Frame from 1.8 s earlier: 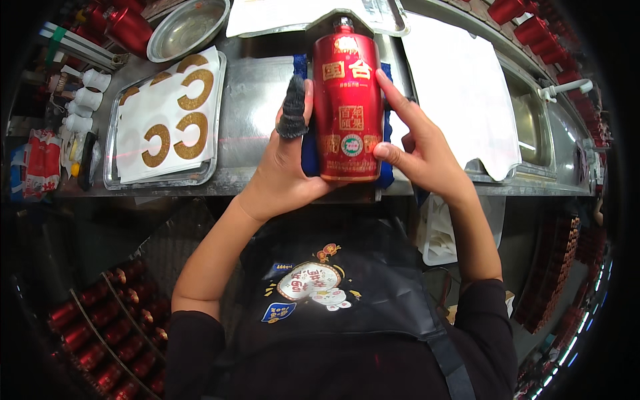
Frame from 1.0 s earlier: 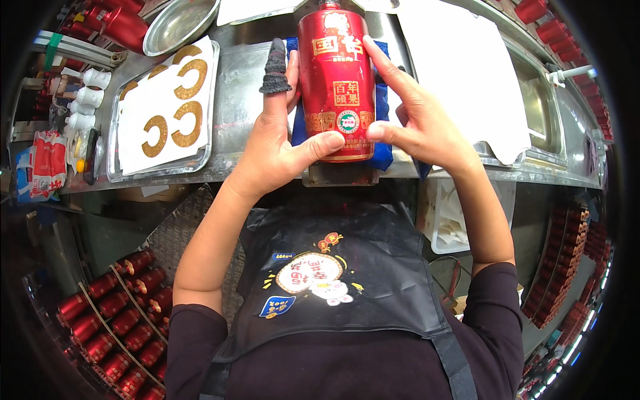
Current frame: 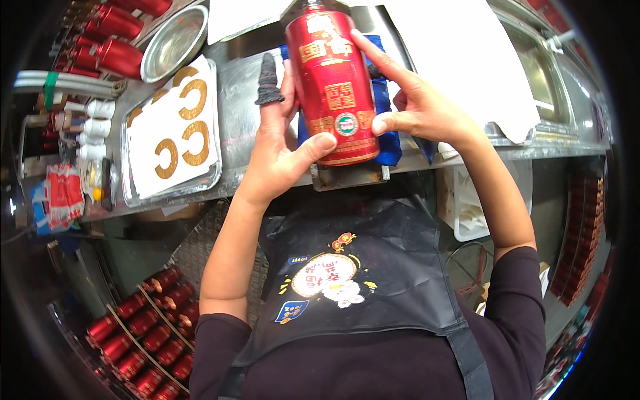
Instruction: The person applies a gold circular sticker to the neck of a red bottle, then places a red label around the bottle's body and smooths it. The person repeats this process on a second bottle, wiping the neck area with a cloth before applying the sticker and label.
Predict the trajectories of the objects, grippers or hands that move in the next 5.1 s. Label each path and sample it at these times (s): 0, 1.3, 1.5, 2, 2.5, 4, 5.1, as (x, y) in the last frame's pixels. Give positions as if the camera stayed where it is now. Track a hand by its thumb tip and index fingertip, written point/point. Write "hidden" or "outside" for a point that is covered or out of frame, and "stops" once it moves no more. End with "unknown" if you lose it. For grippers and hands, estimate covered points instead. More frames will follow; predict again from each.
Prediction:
red bottle with gold lettering: (331, 85) (335, 86) (336, 85) (343, 88) (346, 89) (338, 82) (329, 87)
blue squeegee card: (427, 150) (421, 149) (441, 98) (339, 36) (350, 46) (364, 128) (393, 139)
left hand: (340, 142)/(287, 67) (341, 110)/(283, 55) (338, 123)/(272, 71) (356, 154)/(286, 86) (357, 155)/(289, 89) (309, 176)/(265, 90) (355, 169)/(296, 84)
right hand: (368, 137)/(356, 37) (365, 119)/(353, 52) (421, 39)/(409, 27) (333, 16)/outside (347, 41)/(340, 9) (386, 171)/(369, 168) (395, 129)/(403, 129)

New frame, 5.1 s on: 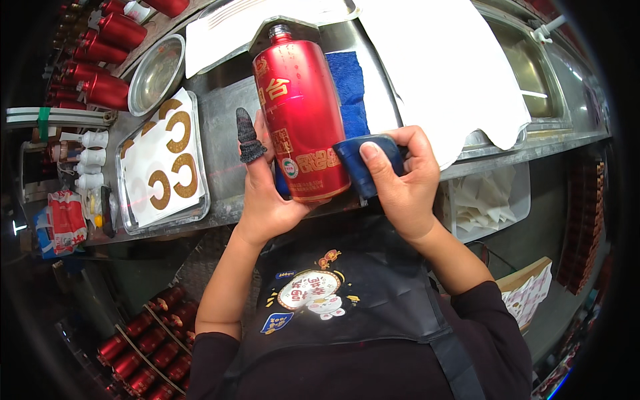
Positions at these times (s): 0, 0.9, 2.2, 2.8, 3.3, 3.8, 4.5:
red bottle with gold lettering: (300, 115) (308, 112) (329, 95) (327, 101) (313, 114) (314, 111) (352, 81)
blue squeegee card: (366, 162) (373, 139) (351, 156) (339, 197) (306, 43) (321, 194) (423, 88)
left hand: (331, 193)/(268, 116) (331, 189)/(269, 118) (337, 172)/(290, 134) (328, 173)/(273, 134) (357, 189)/(265, 124) (339, 198)/(276, 129) (277, 15)/(283, 37)
right hand: (366, 152)/(376, 150) (357, 136)/(375, 122) (352, 160)/(326, 154) (337, 162)/(327, 164) (303, 43)/(312, 26) (331, 196)/(321, 202) (423, 74)/(422, 54)

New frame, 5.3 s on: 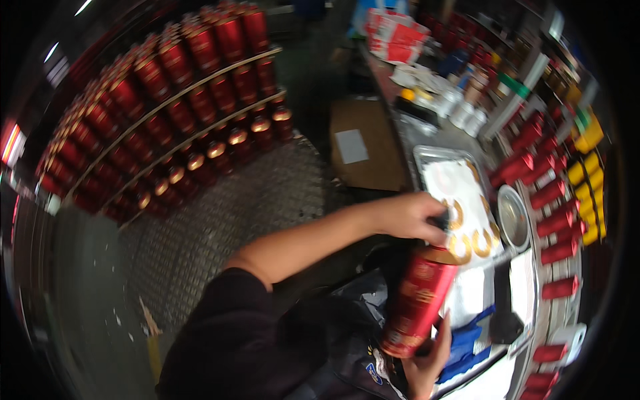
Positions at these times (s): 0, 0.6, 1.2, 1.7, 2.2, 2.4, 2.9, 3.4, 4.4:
red bottle with gold lettering: (420, 298) (157, 235) (144, 218) (143, 215) (137, 214) (137, 214) (137, 214) (137, 214) hidden
blue squeegee card: (451, 358) (441, 333) (457, 333) (456, 334) (448, 338) (447, 339) (437, 341) (415, 349) outside
plain red bottle: (512, 170) (512, 170) (512, 170) (512, 170) (512, 170) (512, 170) (512, 170) (512, 170) (523, 180)
left hand: (442, 245)/(436, 237) (143, 222)/(140, 227) (132, 211)/(130, 214) (130, 203)/(126, 205) (144, 195)/(144, 191) (145, 196)/(142, 193) (185, 180)/(181, 177) (236, 162)/(229, 157) (539, 181)/(535, 141)
right hand: (403, 343)/(447, 312) (453, 308)/(445, 326) (466, 309)/(459, 325) (466, 313)/(460, 328) (456, 317)/(454, 325) (456, 317)/(451, 331) (446, 318)/(444, 330) (431, 320)/(425, 306) outside

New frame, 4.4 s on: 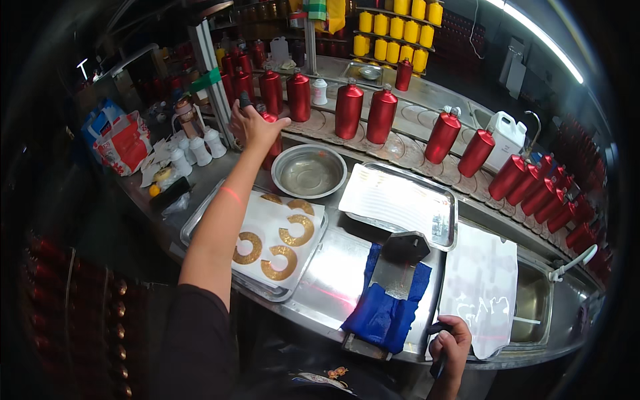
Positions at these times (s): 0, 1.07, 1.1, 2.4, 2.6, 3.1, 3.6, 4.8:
plain red bottle: (269, 138) (303, 216) (306, 217) (315, 241) stops
plain red bottle: (348, 111) (348, 111) (348, 111) (365, 112) (337, 117) (193, 153) (190, 160) (190, 160)
plain red bottle: (381, 116) (381, 116) (381, 116) (393, 133) (402, 136) (249, 126) (235, 148) (239, 148)
gold C-shaped sticker: (247, 248) (247, 248) (247, 248) (247, 248) (247, 248) (247, 248) (247, 248) (213, 205)
left hand: (284, 119)/(247, 103) (304, 169)/(290, 172) (315, 182)/(295, 179) (377, 114)/(358, 97) (346, 104)/(322, 91) (201, 135)/(179, 133) (216, 169)/(204, 164) (202, 198)/(195, 191)
right hand: (441, 333)/(441, 318) (317, 277)/(346, 222) (313, 273)/(345, 218) (387, 119)/(412, 115) (399, 120)/(421, 116) (247, 114)/(272, 103) (227, 146)/(249, 124) (372, 301)/(389, 269)

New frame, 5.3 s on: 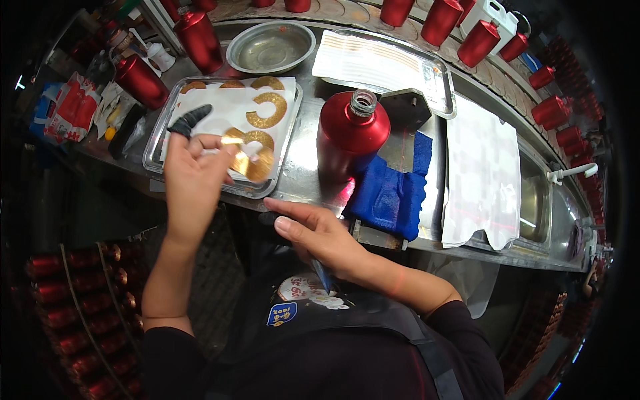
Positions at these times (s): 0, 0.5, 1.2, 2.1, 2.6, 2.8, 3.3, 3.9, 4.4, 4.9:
blue squeegee card: (321, 272) hidden hidden hidden hidden (386, 195) hidden hidden (394, 175) hidden
plain red bottle: (351, 138) (351, 138) (352, 136) (351, 135) (350, 134) (350, 135) (348, 136) (360, 130) (349, 129) (336, 138)
gold C-shaped sticker: (245, 157) (374, 159) (365, 132) (360, 131) (361, 132) (360, 133) (357, 132) (363, 128) (351, 121) (361, 132)
left hand: (230, 147)/(210, 120) (338, 158)/(309, 127) (353, 141)/(339, 110) (343, 136)/(338, 110) (341, 128)/(339, 110) (339, 127)/(338, 109) (331, 128)/(334, 107) (347, 154)/(340, 128) (372, 169)/(363, 144) (365, 167)/(336, 99)
right hand: (282, 219)/(270, 202) (390, 170)/(401, 128) (379, 141)/(408, 94) (382, 138)/(409, 95) (385, 137)/(402, 97) (383, 137)/(401, 94) (371, 139)/(399, 93) (379, 132)/(405, 89) (384, 107)/(389, 79) (374, 119)/(381, 74)

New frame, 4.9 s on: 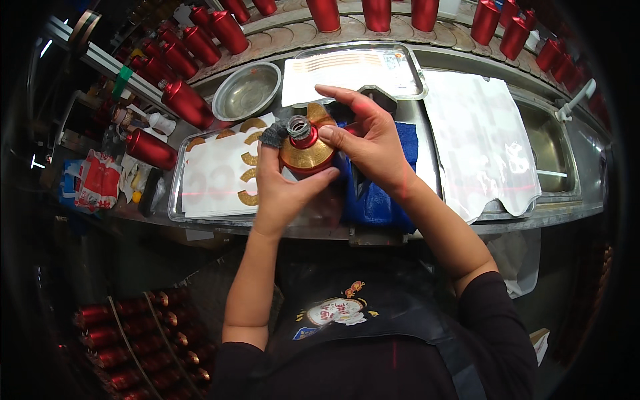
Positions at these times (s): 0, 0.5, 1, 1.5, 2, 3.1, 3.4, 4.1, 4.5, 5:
blue squeegee card: hidden hidden hidden hidden hidden (342, 186) (347, 116) (334, 161) (322, 200) (319, 171)
plain red bottle: (306, 157) (301, 164) (304, 165) (303, 168) (301, 167) (304, 170) (305, 171) (310, 166) stops
gold C-shaped sticker: (308, 148) (302, 161) (306, 164) (305, 168) (303, 168) (305, 170) (306, 171) (311, 165) stops
left hand: (336, 176)/(295, 124) (319, 190)/(282, 131) (304, 191)/(297, 128) (305, 175)/(298, 138) (310, 176)/(298, 135) (315, 207)/(295, 138) (316, 208)/(297, 140) (323, 198)/(304, 140) (326, 194)/(303, 141) (341, 181)/(299, 141)
right hand: (322, 131)/(320, 88) (320, 144)/(317, 101) (335, 136)/(337, 97) (321, 164)/(317, 138) (319, 161)/(315, 139) (340, 184)/(343, 148) (334, 124)/(338, 101) (347, 179)/(339, 174) (339, 192)/(326, 184) (340, 190)/(322, 183)

